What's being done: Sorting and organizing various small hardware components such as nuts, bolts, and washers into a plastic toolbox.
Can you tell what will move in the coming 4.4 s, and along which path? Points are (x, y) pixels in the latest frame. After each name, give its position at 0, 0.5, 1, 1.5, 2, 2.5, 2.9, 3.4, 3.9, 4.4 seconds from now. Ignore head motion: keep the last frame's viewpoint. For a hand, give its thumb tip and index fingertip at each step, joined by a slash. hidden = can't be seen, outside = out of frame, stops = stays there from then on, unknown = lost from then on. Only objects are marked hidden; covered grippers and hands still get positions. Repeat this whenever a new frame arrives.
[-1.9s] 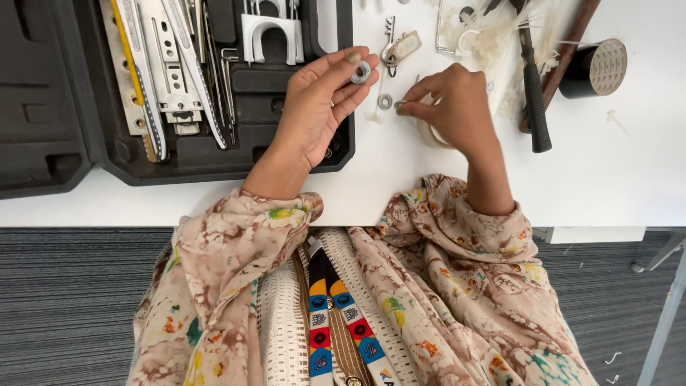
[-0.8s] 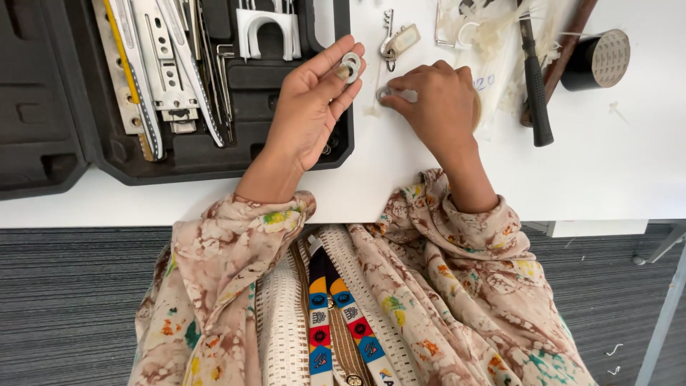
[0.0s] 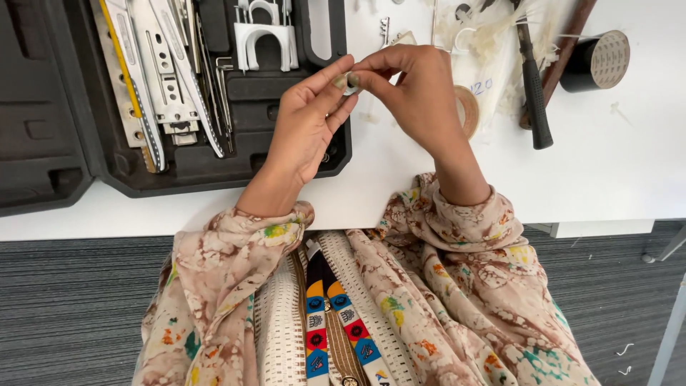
stack of metal washers: (349, 86) (344, 83) (340, 81) (332, 87) (262, 81) (235, 99) (239, 103) (231, 116) (259, 148) hidden
left hand: (341, 81)/(353, 59) (338, 84)/(348, 60) (330, 84)/(345, 58) (306, 69)/(336, 60) (258, 80)/(267, 47) (235, 95)/(248, 64) (234, 102)/(254, 66) (226, 113)/(260, 87) (254, 151)/(281, 108) (164, 152)/(110, 151)

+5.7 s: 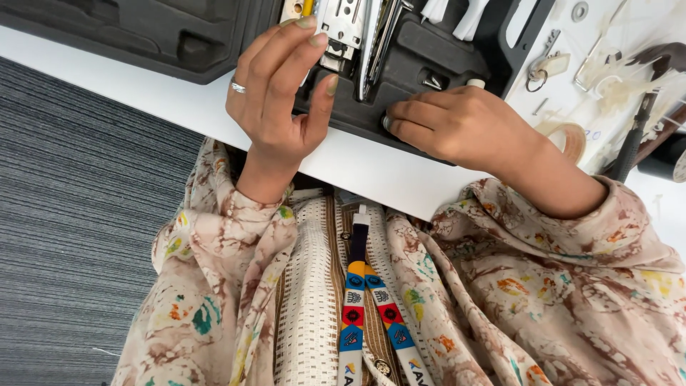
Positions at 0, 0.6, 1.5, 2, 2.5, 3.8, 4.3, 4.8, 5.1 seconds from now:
stack of metal washers: (388, 122) (389, 122) (388, 118) (389, 121) (402, 127) stops
small metal washer: (580, 12) (580, 12) hidden hidden hidden hidden hidden hidden (417, 125)
left hand: (337, 69)/(321, 40) (337, 70)/(329, 45) (333, 67)/(329, 47) (334, 67)/(330, 46) (326, 111)/(277, 68) (322, 126)/(295, 53) (331, 116)/(306, 48) (342, 112)/(324, 49) (346, 107)/(330, 44)
right hand: (418, 131)/(402, 123) (415, 125)/(404, 120) (424, 137)/(396, 120) (425, 133)/(402, 120) (593, 75)/(599, 68) unknown

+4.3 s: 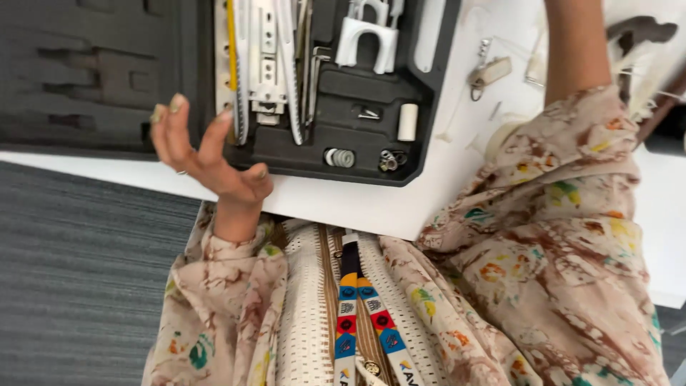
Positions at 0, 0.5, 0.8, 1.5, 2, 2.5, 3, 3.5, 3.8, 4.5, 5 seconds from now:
left hand: (255, 167)/(223, 115) (265, 161)/(239, 113) (266, 157)/(242, 109) (268, 162)/(246, 111) (267, 160)/(247, 111) (265, 159)/(247, 110) (258, 160)/(244, 116) (261, 161)/(249, 116) (261, 160)/(250, 116) (336, 166)/(333, 111) (319, 152)/(313, 69)

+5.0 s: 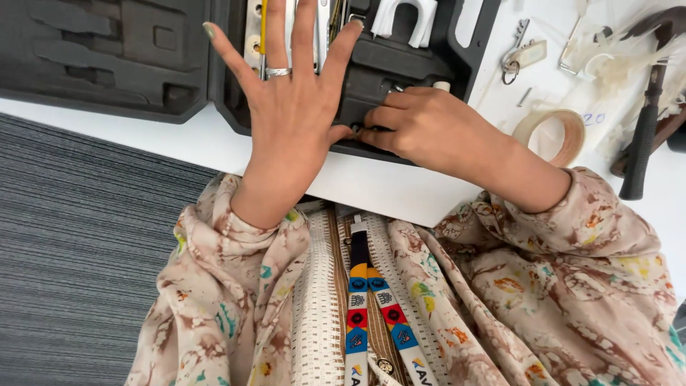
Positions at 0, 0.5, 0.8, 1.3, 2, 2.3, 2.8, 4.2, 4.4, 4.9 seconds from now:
left hand: (344, 122)/(351, 25) (334, 116)/(379, 5) (333, 109)/(383, 26) (306, 140)/(266, 32) (326, 133)/(288, 59) (320, 130)/(288, 70) (318, 129)/(293, 76) (353, 138)/(345, 126) (353, 140)/(347, 130) (357, 138)/(343, 147)
right hand: (391, 144)/(365, 133) (393, 145)/(368, 131) (386, 141)/(358, 125) (387, 138)/(352, 125) (382, 143)/(349, 127) (382, 138)/(351, 126) (382, 142)/(367, 133) (374, 137)/(362, 128) (378, 137)/(360, 124) (373, 137)/(379, 118)

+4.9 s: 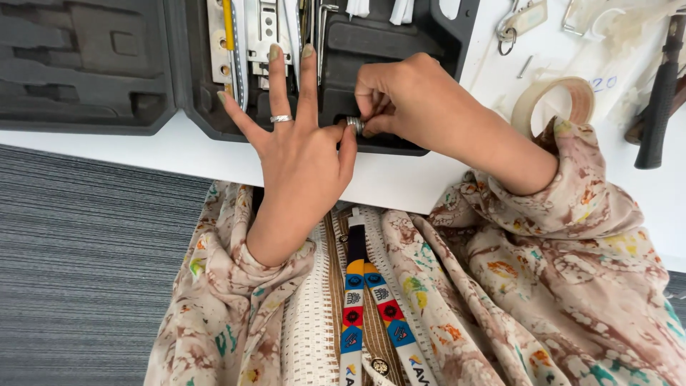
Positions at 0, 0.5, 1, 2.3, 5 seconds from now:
left hand: (350, 130)/(337, 140) (355, 132)/(336, 139) (336, 123)/(323, 134) (354, 128)/(333, 137) (291, 169)/(296, 129)
right hand: (367, 127)/(372, 107) (371, 132)/(348, 118) (360, 126)/(353, 118) (369, 122)/(361, 110) outside

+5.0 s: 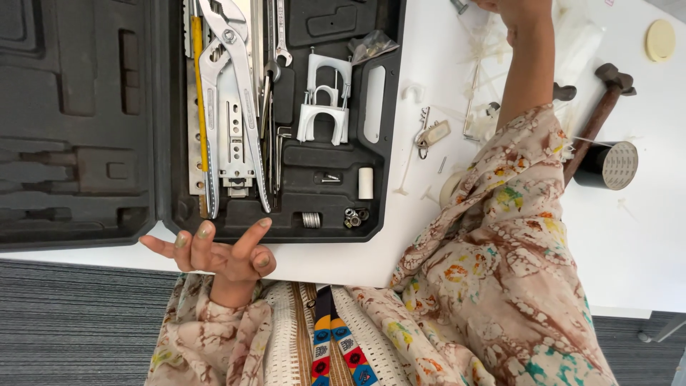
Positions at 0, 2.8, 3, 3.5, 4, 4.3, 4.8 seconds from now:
large metal washer: hidden (465, 0) (399, 83) (278, 216) (285, 229) (286, 233) (287, 223)
thick metal bolt: (459, 5) hidden (424, 68) (293, 198) (286, 217) (289, 211) (294, 200)
left hand: (258, 264)/(264, 227) (260, 253)/(262, 229) (262, 225)/(264, 223) (264, 226)/(257, 215) (246, 226)/(247, 206) (250, 226)/(252, 212) (251, 225)/(256, 211)
right hand: (447, 5)/outside outside (398, 88)/(405, 74) (285, 217)/(281, 207) (290, 228)/(281, 231) (287, 224)/(285, 230) (293, 222)/(281, 215)

